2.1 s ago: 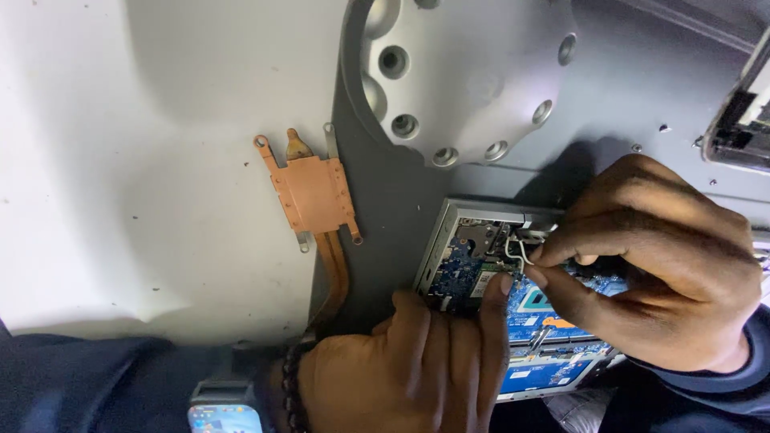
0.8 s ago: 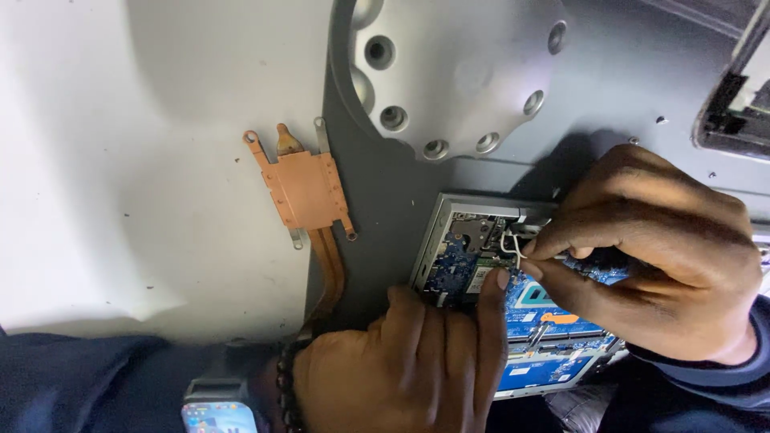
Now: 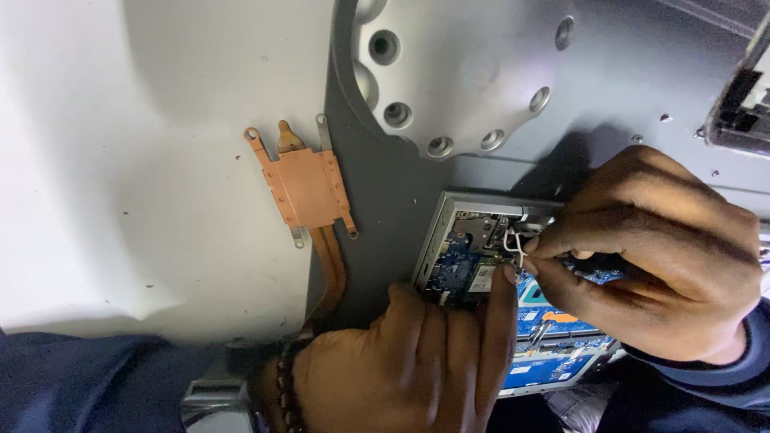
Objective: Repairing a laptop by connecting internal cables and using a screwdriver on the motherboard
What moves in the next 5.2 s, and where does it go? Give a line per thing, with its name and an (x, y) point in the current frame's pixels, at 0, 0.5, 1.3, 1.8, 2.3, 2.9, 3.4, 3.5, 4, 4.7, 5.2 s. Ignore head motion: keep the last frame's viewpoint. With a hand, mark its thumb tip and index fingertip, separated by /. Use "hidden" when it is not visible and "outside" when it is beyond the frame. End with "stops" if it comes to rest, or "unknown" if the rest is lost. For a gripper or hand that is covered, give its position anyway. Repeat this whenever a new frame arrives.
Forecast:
right hand: (516, 236)/(541, 242) (516, 235)/(544, 241) (516, 237)/(532, 243) (515, 243)/(524, 247) (524, 240)/(535, 251) (523, 240)/(533, 249) (520, 240)/(534, 241) stops

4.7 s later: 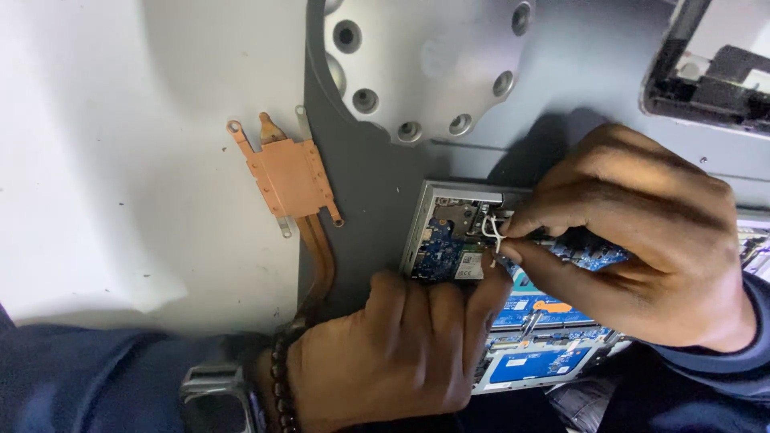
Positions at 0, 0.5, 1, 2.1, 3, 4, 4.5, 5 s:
thin white antenna cable: (492, 230) (498, 229) (500, 227) stops
left hand: (489, 298)/(486, 257) (490, 302)/(490, 253) (489, 295)/(494, 246) (494, 338)/(502, 297) (508, 300)/(482, 268) (510, 319)/(488, 272) (504, 300)/(490, 253) (500, 303)/(503, 258)
right hand: (493, 225)/(515, 222) (501, 227)/(518, 227) (509, 225)/(514, 227) (537, 236)/(511, 230) (522, 227)/(513, 239) (521, 230)/(513, 230) (528, 246)/(516, 235) (517, 235)/(522, 243)

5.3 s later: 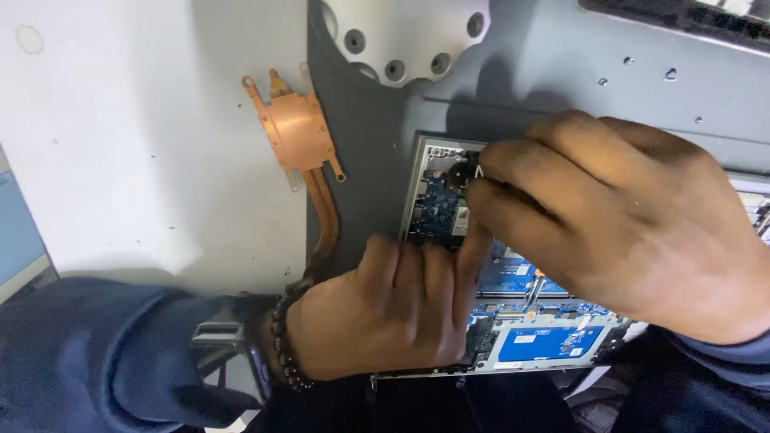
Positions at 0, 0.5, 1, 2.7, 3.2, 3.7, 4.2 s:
left hand: (464, 255)/(472, 216) (471, 258)/(457, 224) (453, 259)/(468, 212) (471, 267)/(476, 217) (481, 267)/(480, 243) (503, 266)/(484, 237) (500, 295)/(492, 256)
right hand: (482, 181)/(486, 182) (466, 203)/(477, 183) (474, 186)/(482, 189) (619, 313)/(608, 263) (721, 414)/(723, 387) (717, 353)/(727, 348) (744, 332)/(738, 319)

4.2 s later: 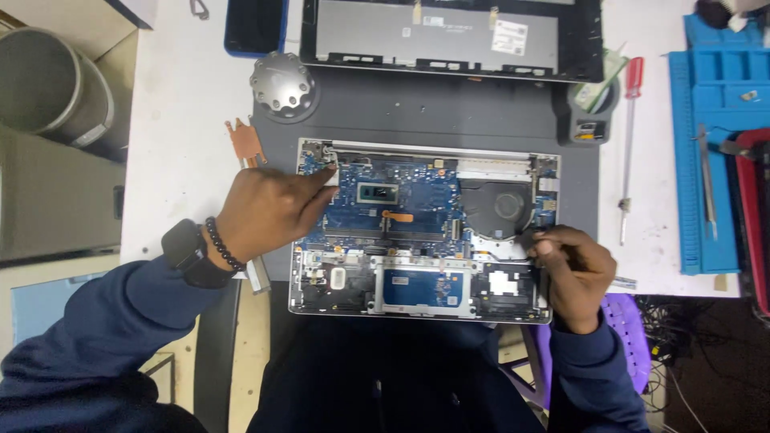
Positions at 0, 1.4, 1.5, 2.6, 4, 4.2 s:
left hand: (333, 191)/(331, 176) (335, 199)/(337, 176) (339, 202)/(339, 177) (336, 209)/(332, 174) (273, 233)/(252, 192) (281, 264)/(265, 243)

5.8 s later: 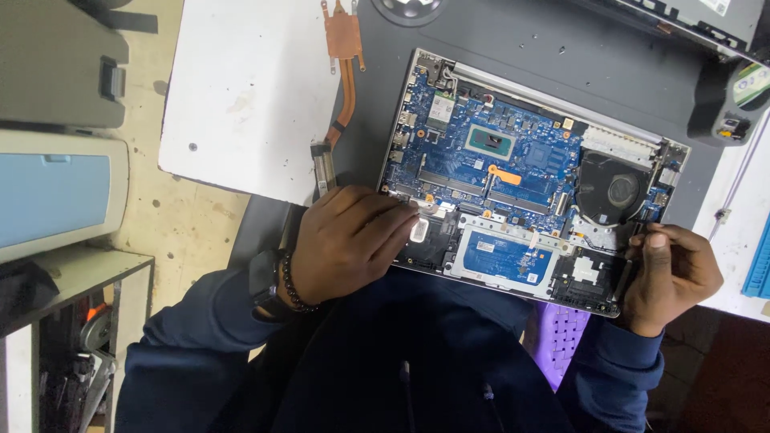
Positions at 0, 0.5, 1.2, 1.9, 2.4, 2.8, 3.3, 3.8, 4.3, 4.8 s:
left hand: (416, 220)/(414, 210) (416, 216)/(411, 208) (411, 214)/(415, 191) (412, 198)/(415, 191) (410, 191)/(412, 188) (407, 192)/(407, 179) (409, 183)/(407, 175) (414, 187)/(410, 177) (415, 185)/(409, 176) (409, 187)/(407, 181)
right hand: (655, 232)/(656, 233) (503, 262)/(513, 254) (438, 198)/(449, 196) (427, 191)/(430, 193) (427, 186)/(428, 193) (428, 189)/(430, 191) (425, 186)/(433, 190) (423, 187)/(431, 192) stops

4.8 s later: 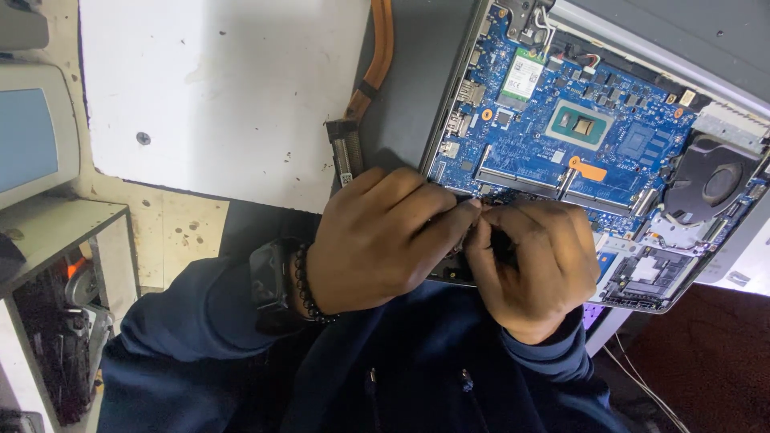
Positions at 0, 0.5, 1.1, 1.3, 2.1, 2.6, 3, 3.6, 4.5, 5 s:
left hand: (471, 215)/(468, 206) (472, 214)/(467, 203) (468, 210)/(465, 204) (474, 214)/(466, 201) (476, 215)/(468, 202) (467, 210)/(467, 200) (472, 207)/(466, 198) (481, 209)/(467, 204) (482, 224)/(480, 214) (488, 210)/(479, 211)
right hand: (484, 207)/(492, 215) (484, 205)/(494, 212) (486, 210)/(494, 215) (488, 205)/(494, 214) (489, 203)/(496, 211) (483, 210)/(491, 216) (486, 205)/(496, 208) (487, 201)/(491, 206) (571, 245)/(575, 258) (573, 237)/(578, 243)

